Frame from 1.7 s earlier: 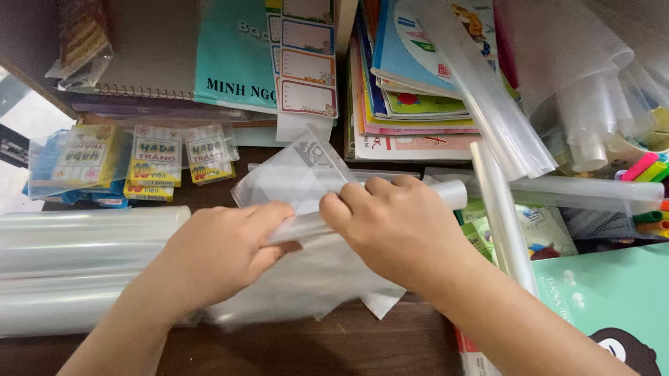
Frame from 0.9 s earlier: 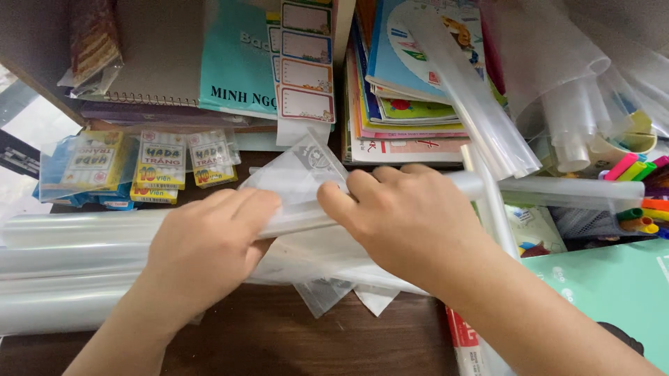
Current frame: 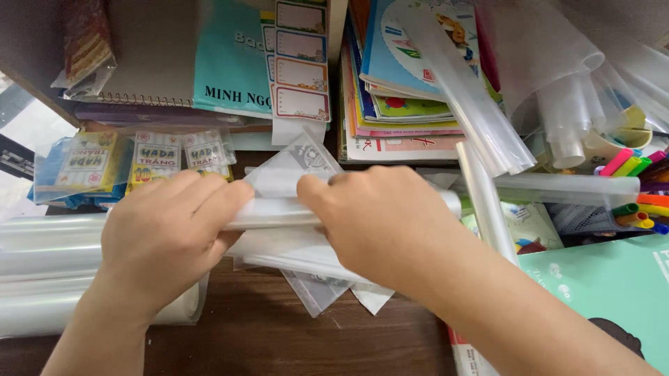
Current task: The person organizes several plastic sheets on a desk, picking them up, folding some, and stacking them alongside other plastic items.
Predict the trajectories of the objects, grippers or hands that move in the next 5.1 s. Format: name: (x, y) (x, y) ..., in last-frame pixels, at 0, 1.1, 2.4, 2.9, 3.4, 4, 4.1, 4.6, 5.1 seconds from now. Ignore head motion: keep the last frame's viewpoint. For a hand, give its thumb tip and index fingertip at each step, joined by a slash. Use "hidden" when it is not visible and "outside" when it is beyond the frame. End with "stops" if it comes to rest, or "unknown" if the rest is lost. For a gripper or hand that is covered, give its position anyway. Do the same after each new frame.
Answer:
rolled bundle of clear plastic sheets: (287, 212) (268, 156) (290, 189) (283, 197) (296, 191) (271, 228) (275, 232) (278, 239) (278, 232)
left hand: (231, 233)/(243, 197) (255, 185)/(268, 167) (287, 210)/(281, 183) (277, 207)/(273, 185) (270, 210)/(260, 194) (258, 243)/(275, 213) (260, 243)/(282, 216) (274, 263)/(263, 229) (281, 262)/(260, 224)
right hand: (333, 220)/(329, 206) (290, 154)/(323, 88) (304, 217)/(314, 219) (301, 220)/(304, 202) (308, 220)/(301, 217) (326, 238)/(312, 213) (324, 238)/(320, 225) (324, 248)/(313, 230) (315, 237)/(310, 219)

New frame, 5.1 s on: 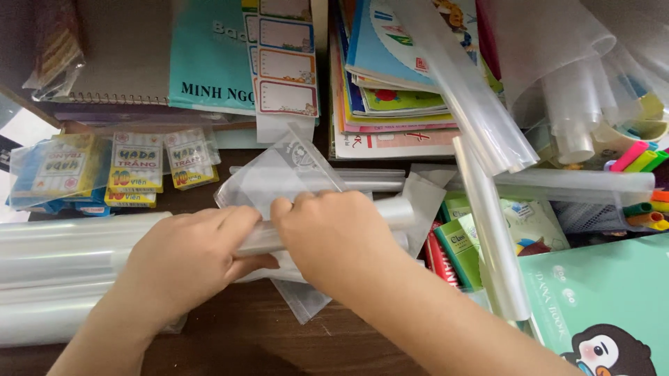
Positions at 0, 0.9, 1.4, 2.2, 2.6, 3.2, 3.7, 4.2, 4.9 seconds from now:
rolled bundle of clear plastic sheets: (267, 236) (266, 232) (264, 230) (257, 227) (238, 208) (218, 211) (246, 231) (233, 153) (173, 213)
left hand: (271, 267)/(248, 227) (262, 260)/(257, 219) (262, 259)/(245, 226) (230, 247)/(227, 218) (166, 163)/(149, 175) (158, 163)/(129, 174) (240, 213)/(241, 214) (239, 221)/(140, 122) (260, 240)/(241, 230)
right hand: (306, 240)/(300, 222) (308, 236)/(307, 221) (311, 225)/(310, 217) (308, 205)/(312, 211) (296, 233)/(297, 207) (315, 251)/(318, 228) (318, 243)/(322, 232) (295, 274)/(310, 264) (189, 294)/(185, 231)

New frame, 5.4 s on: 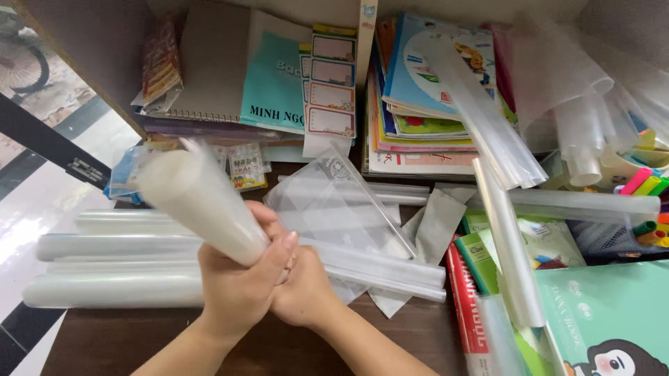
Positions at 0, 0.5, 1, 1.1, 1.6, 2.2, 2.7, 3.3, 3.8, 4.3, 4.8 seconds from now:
rolled bundle of clear plastic sheets: (217, 214) (157, 196) (128, 231) (118, 232) (123, 250) (118, 258) (130, 220) (119, 265) (125, 264) (123, 262) (135, 254)
thick roll of clear plastic: (123, 291) (123, 291) (123, 291) (123, 291) (123, 291) (123, 291) (125, 301) (121, 312) (119, 314) (114, 312) (132, 316)
left hand: (289, 244)/(275, 227) (204, 206)/(200, 207) (32, 208)/(6, 195) (32, 212)/(16, 197) (41, 226)/(34, 236) (60, 277)/(48, 282) (175, 330)/(157, 279) (167, 337)/(153, 285) (174, 338)/(143, 295) (163, 315)/(150, 264) (154, 291)/(153, 257)
right hand: (249, 274)/(250, 221) (234, 296)/(239, 267) (204, 251)/(223, 234) (191, 249)/(209, 227) (170, 260)/(180, 240) (179, 279)/(191, 260) (189, 248)/(201, 230) (170, 281)/(183, 266) (179, 287)/(185, 271) (183, 283)/(184, 281) (261, 224)/(258, 213)

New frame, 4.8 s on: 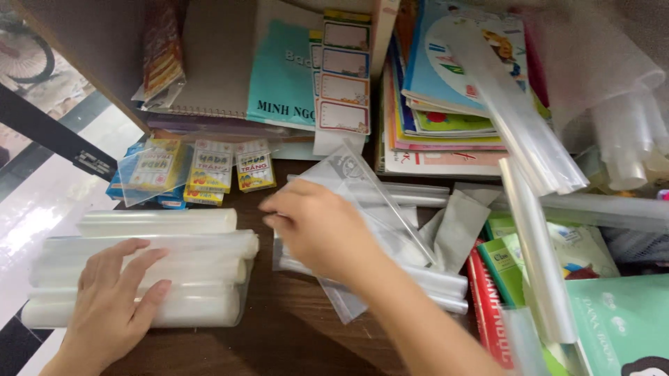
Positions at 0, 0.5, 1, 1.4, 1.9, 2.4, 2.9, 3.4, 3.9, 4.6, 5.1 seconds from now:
thick roll of clear plastic: (134, 309) (134, 309) (134, 309) (134, 309) (117, 328) (116, 332) (110, 347) (118, 362) (127, 346) (124, 350) (131, 338)
left hand: (163, 285)/(160, 251) (187, 287)/(185, 247) (189, 294)/(183, 252) (176, 301)/(175, 261) (138, 359)/(126, 350) (138, 352)/(146, 306) (134, 369)/(154, 327) outside/(143, 367) (132, 361)/(152, 336) (134, 356)/(140, 320) (131, 354)/(136, 321)
right hand: (270, 221)/(267, 209) (372, 293)/(370, 253) (347, 308)/(339, 251) (238, 333)/(230, 289) (191, 333)/(196, 319) (201, 295)/(190, 281) (189, 300)/(194, 293) (191, 300)/(199, 296) (173, 344)/(172, 324) (170, 344)/(181, 326) (170, 341)/(179, 320)

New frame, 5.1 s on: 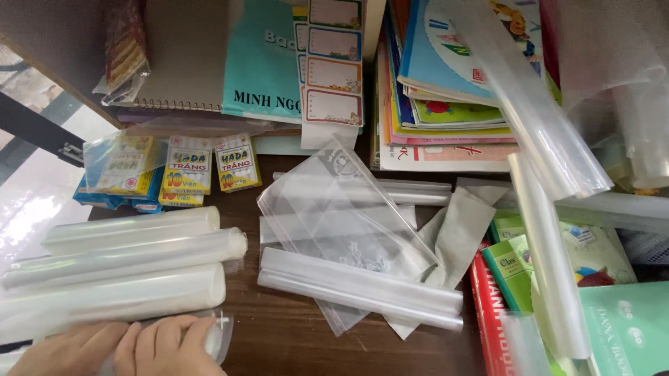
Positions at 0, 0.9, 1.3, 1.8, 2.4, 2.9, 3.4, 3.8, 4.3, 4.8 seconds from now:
thick roll of clear plastic: (115, 350) (126, 348) (113, 351) (104, 345) (137, 355) stops
curled clear plastic cover: (531, 102) (531, 102) (531, 102) (531, 102) (531, 102) (531, 102) (511, 90) (343, 262) (359, 266) (355, 262)
bunch of loose clear plastic covers: (622, 84) (622, 84) (622, 84) (622, 84) (622, 84) (622, 84) (622, 84) (622, 84) (622, 84) (609, 62)
left hand: (127, 355)/(131, 322) (111, 361)/(113, 334) (88, 340)/(86, 311) (101, 316)/(141, 294) (120, 304)/(115, 278) (196, 310)/(189, 258) (407, 290)/(407, 252) (330, 267)/(251, 235) (376, 256)/(357, 210) (375, 254)/(356, 210)
right hand: (158, 350)/(169, 327) (168, 347)/(167, 323) (160, 361)/(165, 341) (149, 354)/(162, 338) outside/(152, 300) (429, 133)/(456, 73) (527, 119)/(542, 74) (368, 280)/(353, 223) (528, 116)/(592, 38) (592, 121)/(634, 44)

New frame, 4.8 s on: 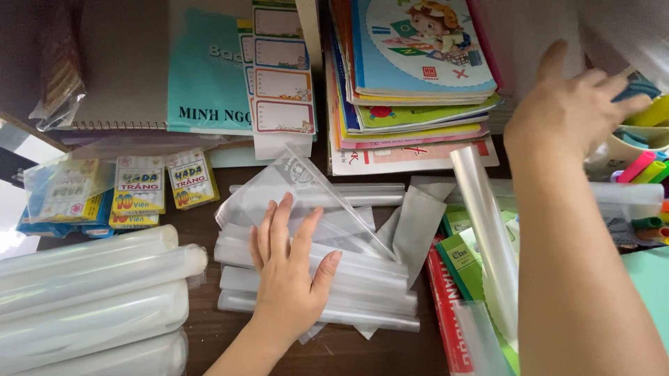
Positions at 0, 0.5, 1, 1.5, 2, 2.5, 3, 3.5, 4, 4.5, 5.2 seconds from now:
bunch of loose clear plastic covers: (549, 57) (466, 70) (240, 257) (282, 254) (285, 248) (288, 275) (285, 279) (286, 279) (291, 279) (286, 281) (285, 280)
thin clear plastic tube: hidden hidden (295, 190) (313, 138) (313, 138) (313, 138) (313, 138) (313, 138) (313, 138) (303, 177) (291, 157)
loosely rolled clear plastic sheet: (632, 37) (632, 37) (632, 37) (632, 37) (449, 148) (264, 260) (247, 242) (255, 236) (271, 245) (230, 246) (220, 239)
narrow rolled clear plastic cover: (481, 339) (481, 339) (481, 339) (481, 339) (481, 339) (444, 315) (402, 287) (286, 208) stops
glossy clear plastic roll: (489, 238) (489, 238) (489, 238) (489, 238) (489, 238) (489, 238) (489, 238) (489, 238) (525, 220) (313, 226) (294, 211)
frosted clear plastic roll: (601, 196) (601, 196) (601, 196) (601, 196) (601, 196) (601, 196) (601, 196) (601, 196) (615, 231) (378, 225) hidden
left hand: (337, 254)/(317, 212) (315, 251)/(298, 210) (315, 355)/(276, 296) (347, 272)/(338, 234) (320, 250)/(322, 236) (350, 295)/(345, 255) (335, 275)/(334, 249) (350, 277)/(340, 250) (347, 275)/(338, 248) (338, 277)/(332, 251) (351, 284)/(334, 252)
right hand: (539, 114)/(570, 40) (458, 156)/(499, 86) (342, 311)/(298, 238) (579, 93)/(594, 67) unknown

